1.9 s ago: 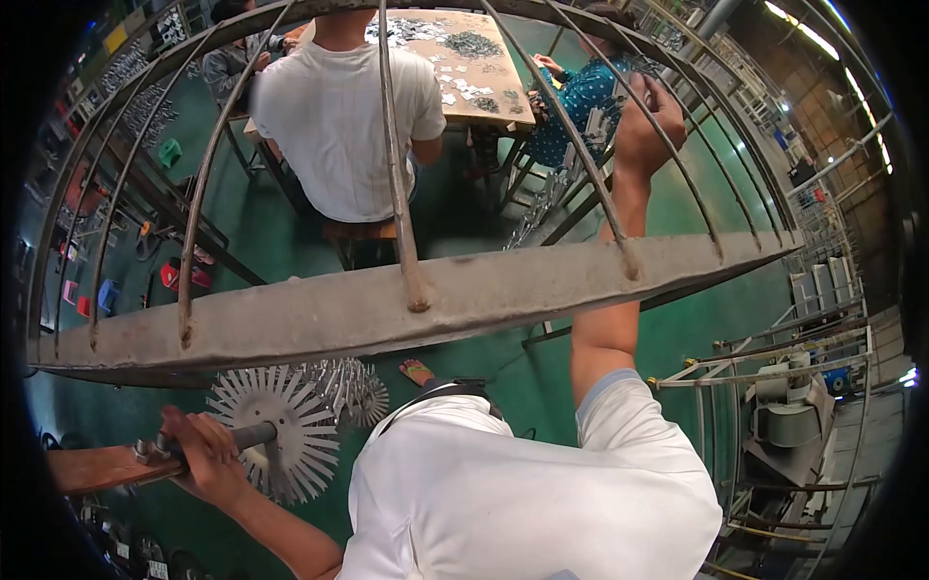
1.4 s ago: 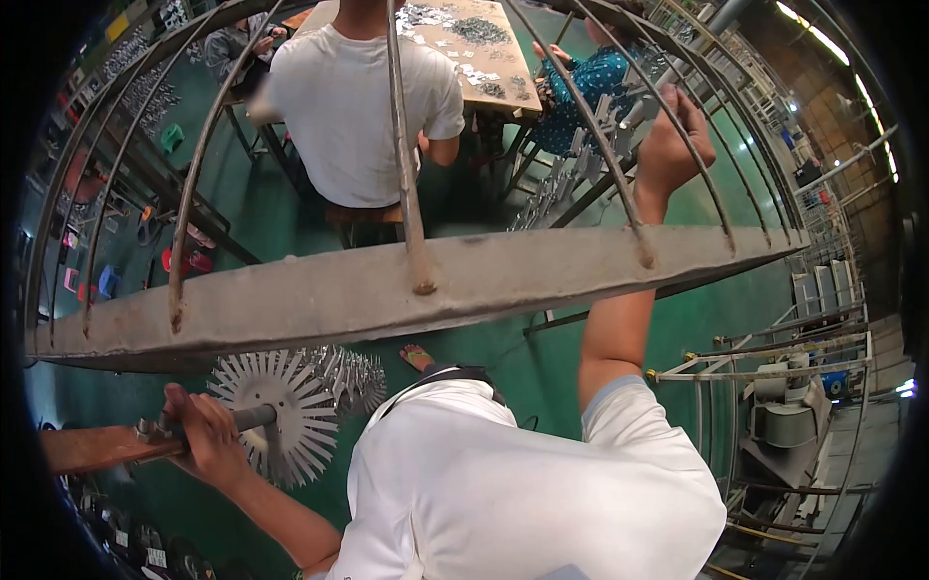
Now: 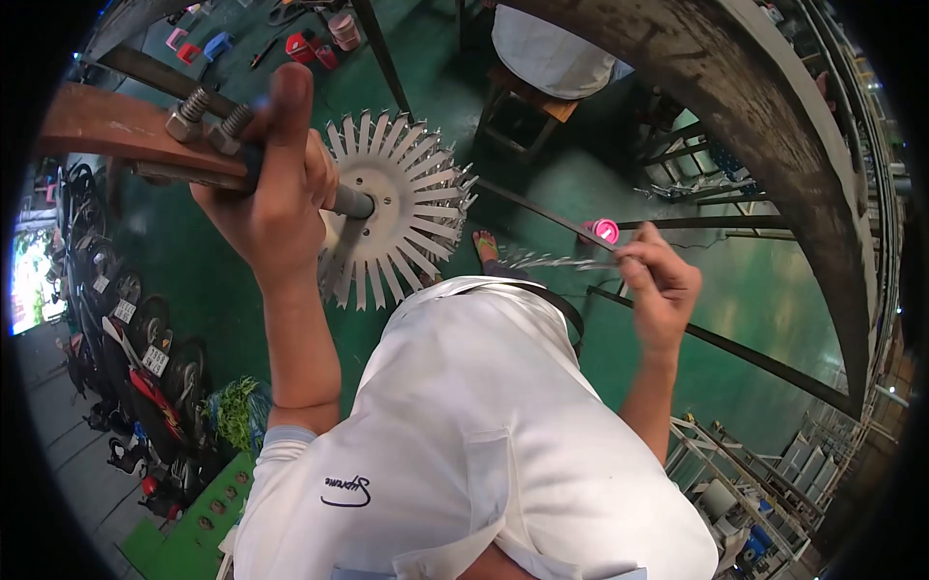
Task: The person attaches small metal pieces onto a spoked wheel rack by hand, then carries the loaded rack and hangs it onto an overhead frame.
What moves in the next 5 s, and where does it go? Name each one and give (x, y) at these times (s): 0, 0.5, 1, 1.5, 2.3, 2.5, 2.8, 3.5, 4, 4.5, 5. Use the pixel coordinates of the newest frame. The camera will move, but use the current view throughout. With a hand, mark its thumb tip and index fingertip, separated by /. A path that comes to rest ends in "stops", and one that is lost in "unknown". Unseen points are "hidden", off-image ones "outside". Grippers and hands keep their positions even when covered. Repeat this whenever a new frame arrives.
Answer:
spoked wheel rack with copper hook: (364, 206) (379, 199) (380, 193) (390, 205) (391, 213) (389, 211) (384, 203) (373, 196) (374, 192) (374, 187) (389, 203)
string of small metal plates: (559, 262) (463, 243) (457, 229) hidden hidden hidden hidden hidden hidden hidden hidden
string of small metal plates: hidden hidden hidden (802, 166) (828, 180) (829, 181) (770, 191) (540, 242) (459, 233) (451, 234) hidden
left hand: (288, 76)/(295, 171) (291, 78)/(325, 130) (294, 74)/(321, 135) (274, 104)/(289, 162) (293, 87)/(294, 159) (296, 88)/(291, 166) (295, 98)/(293, 153) (306, 94)/(310, 170) unknown
right hand: (620, 263)/(617, 251) (475, 243)/(470, 236) (464, 235)/(462, 231) (639, 186)/(650, 164) (882, 185)/(882, 186) (875, 195)/(876, 195) (815, 191)/(814, 189) (592, 254)/(594, 240) (471, 245)/(466, 242) (458, 242)/(457, 235) (712, 176)/(726, 169)

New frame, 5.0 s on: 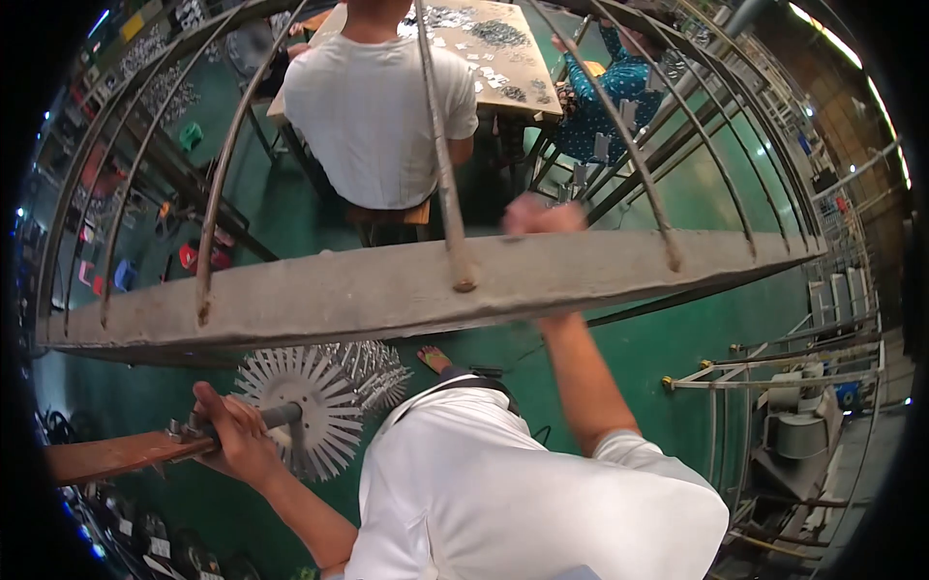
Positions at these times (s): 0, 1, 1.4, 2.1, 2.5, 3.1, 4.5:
spoked wheel rack with copper hook: (295, 412) (297, 417) (290, 416) (270, 428) (264, 425) (262, 426) (195, 496)
string of small metal plates: (598, 152) (595, 167) (542, 193) (394, 384) (358, 397) (347, 397) hidden
left hand: (197, 387)/(231, 425) (196, 383)/(231, 424) (197, 386)/(218, 411) (202, 383)/(231, 420) (197, 381)/(233, 422) (200, 392)/(230, 427) (241, 562)/(252, 552)
right hand: (517, 230)/(526, 214) (676, 54)/(678, 56) (601, 140)/(600, 135) (430, 357)/(424, 348) (367, 401)/(365, 398) (358, 398)/(353, 391) (177, 501)/(181, 492)

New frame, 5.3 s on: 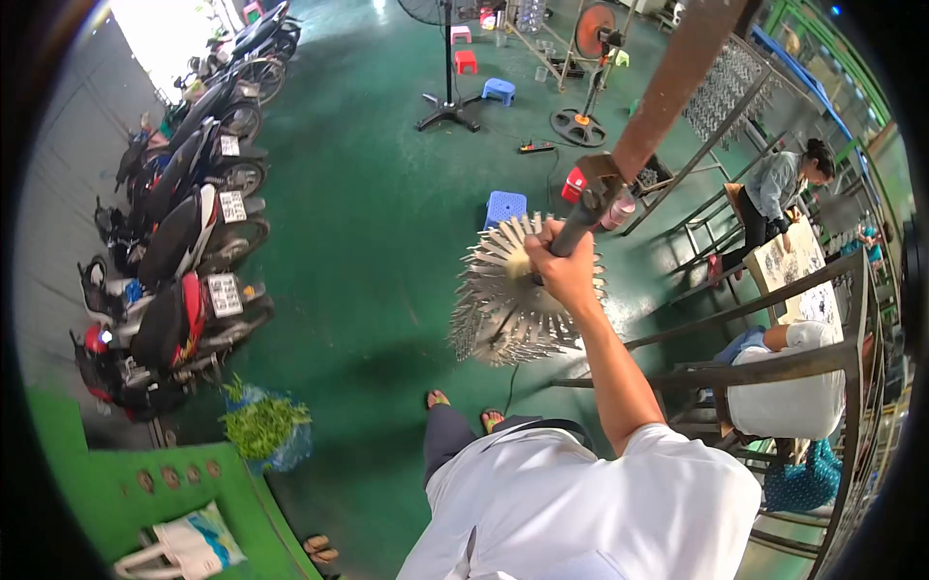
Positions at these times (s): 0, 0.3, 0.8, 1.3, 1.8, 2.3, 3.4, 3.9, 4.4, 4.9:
spoked wheel rack with copper hook: (534, 273) (518, 187) (539, 97) (547, 51) (566, 21) outside (653, 3) (685, 17) (711, 31) (724, 38)
left hand: (406, 498)/(414, 505) (330, 437)/(334, 445) (283, 250)/(281, 262) (328, 167)/(322, 177) (455, 41)/(449, 47) outside (666, 2)/(657, 2) (699, 16)/(690, 15) (721, 28)/(714, 27) (734, 34)/(727, 33)
right hand: (527, 237)/(553, 257) (529, 142)/(541, 168) (557, 72)/(565, 85) (565, 36)/(568, 43) (581, 15)/(582, 18) (584, 5)/(585, 8) (628, 51)/(633, 59) (665, 51)/(669, 59) (698, 55)/(701, 61) (741, 54)/(746, 58)

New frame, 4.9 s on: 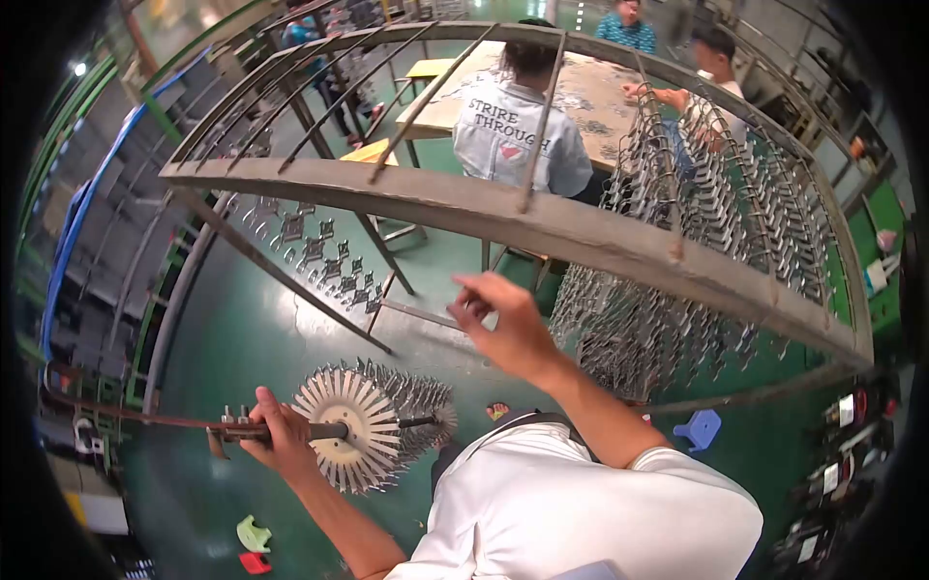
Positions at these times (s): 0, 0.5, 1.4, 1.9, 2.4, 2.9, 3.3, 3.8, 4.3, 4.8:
spoked wheel rack with copper hook: (343, 431) (280, 390) (263, 358) (265, 349) (266, 345) (252, 335) (247, 332) (240, 327) (243, 331) (256, 339)
string of star-shaped metal brackets: hidden hidden (531, 247) (531, 256) (475, 251) (413, 282) (350, 335) (327, 349) (329, 359) (298, 332)
left hand: (258, 390)/(283, 429) (233, 346)/(248, 383) (225, 325)/(235, 353) (225, 320)/(237, 347) (230, 318)/(237, 344) (217, 308)/(231, 341) (210, 297)/(223, 337) (201, 294)/(217, 331) (203, 296)/(218, 338) (207, 303)/(221, 325)
right hand: (459, 313)/(459, 283) (549, 136)/(571, 125) (601, 90)/(627, 95) (625, 85)/(629, 99) (538, 80)/(552, 80) (465, 227)/(466, 222) (368, 317)/(366, 316) (329, 354)/(330, 355) (332, 365)/(335, 363) (343, 350)/(339, 336)

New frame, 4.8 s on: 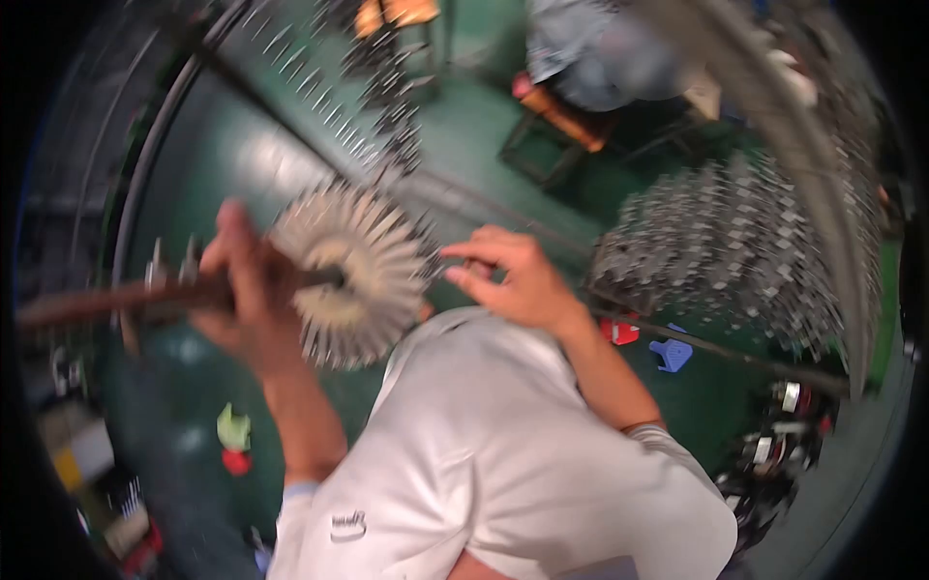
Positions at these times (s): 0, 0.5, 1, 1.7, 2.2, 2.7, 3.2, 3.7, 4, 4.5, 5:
spoked wheel rack with copper hook: (337, 275) (355, 278) (342, 267) (298, 240) (299, 244) (304, 260) (322, 285) (332, 291) (351, 284) (356, 286) (337, 265)
string of star-shaped metal brackets: hidden hidden (758, 167) (647, 165) (548, 174) (439, 261) (425, 276) (425, 282) hidden hidden hidden
left hand: (217, 215)/(254, 256) (221, 208)/(255, 276) (223, 199)/(253, 263) (225, 190)/(249, 239) (222, 189)/(253, 257) (215, 190)/(251, 265) (214, 213)/(256, 298) (224, 217)/(267, 298) (225, 229)/(256, 264) (225, 222)/(261, 285) (222, 208)/(256, 267)
right hand: (462, 269)/(457, 246) (833, 133)/(846, 147) (849, 144)/(846, 144) (809, 119)/(812, 119) (652, 146)/(649, 139) (474, 251)/(468, 240) (429, 289)/(424, 284) (430, 292)/(429, 283) (476, 270)/(476, 253) (839, 156)/(848, 168) (847, 157)/(847, 160)

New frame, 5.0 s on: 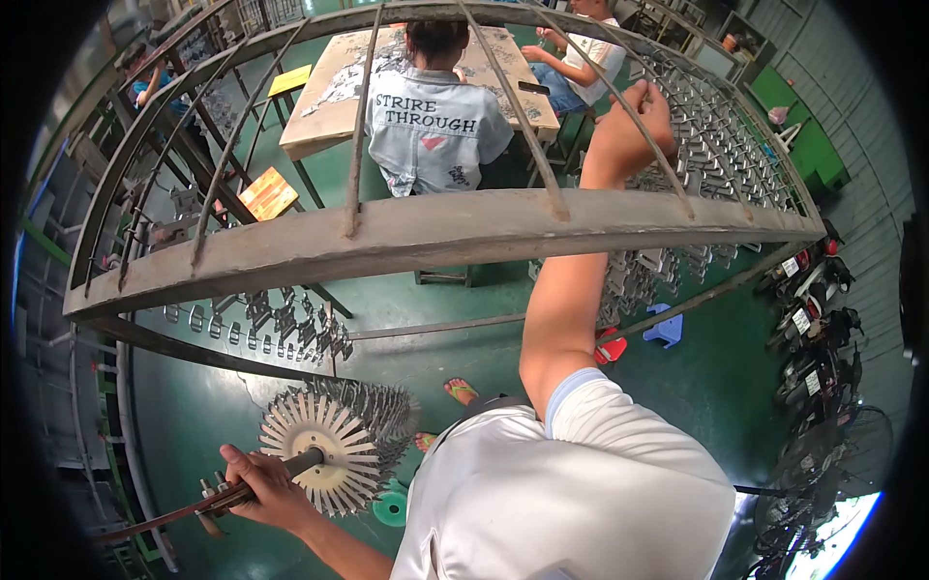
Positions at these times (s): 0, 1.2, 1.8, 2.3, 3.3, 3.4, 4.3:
spoked wheel rack with copper hook: (315, 455) (282, 452) (288, 472) (296, 481) (323, 461) (324, 461) (313, 447)
string of star-shaped metal brackets: (581, 181) (399, 337) (388, 450) (381, 449) hidden hidden hidden
left hand: (222, 450)/(265, 478) (209, 434)/(252, 463) (212, 443)/(261, 476) (219, 452)/(269, 484) (232, 459)/(261, 468) (229, 452)/(266, 476) (218, 426)/(251, 460)
right hand: (640, 83)/(646, 82) (436, 283)/(436, 278) (391, 441)/(385, 437) (386, 450)/(385, 443) (415, 400)/(407, 387) (448, 300)/(447, 285) (660, 108)/(667, 106)

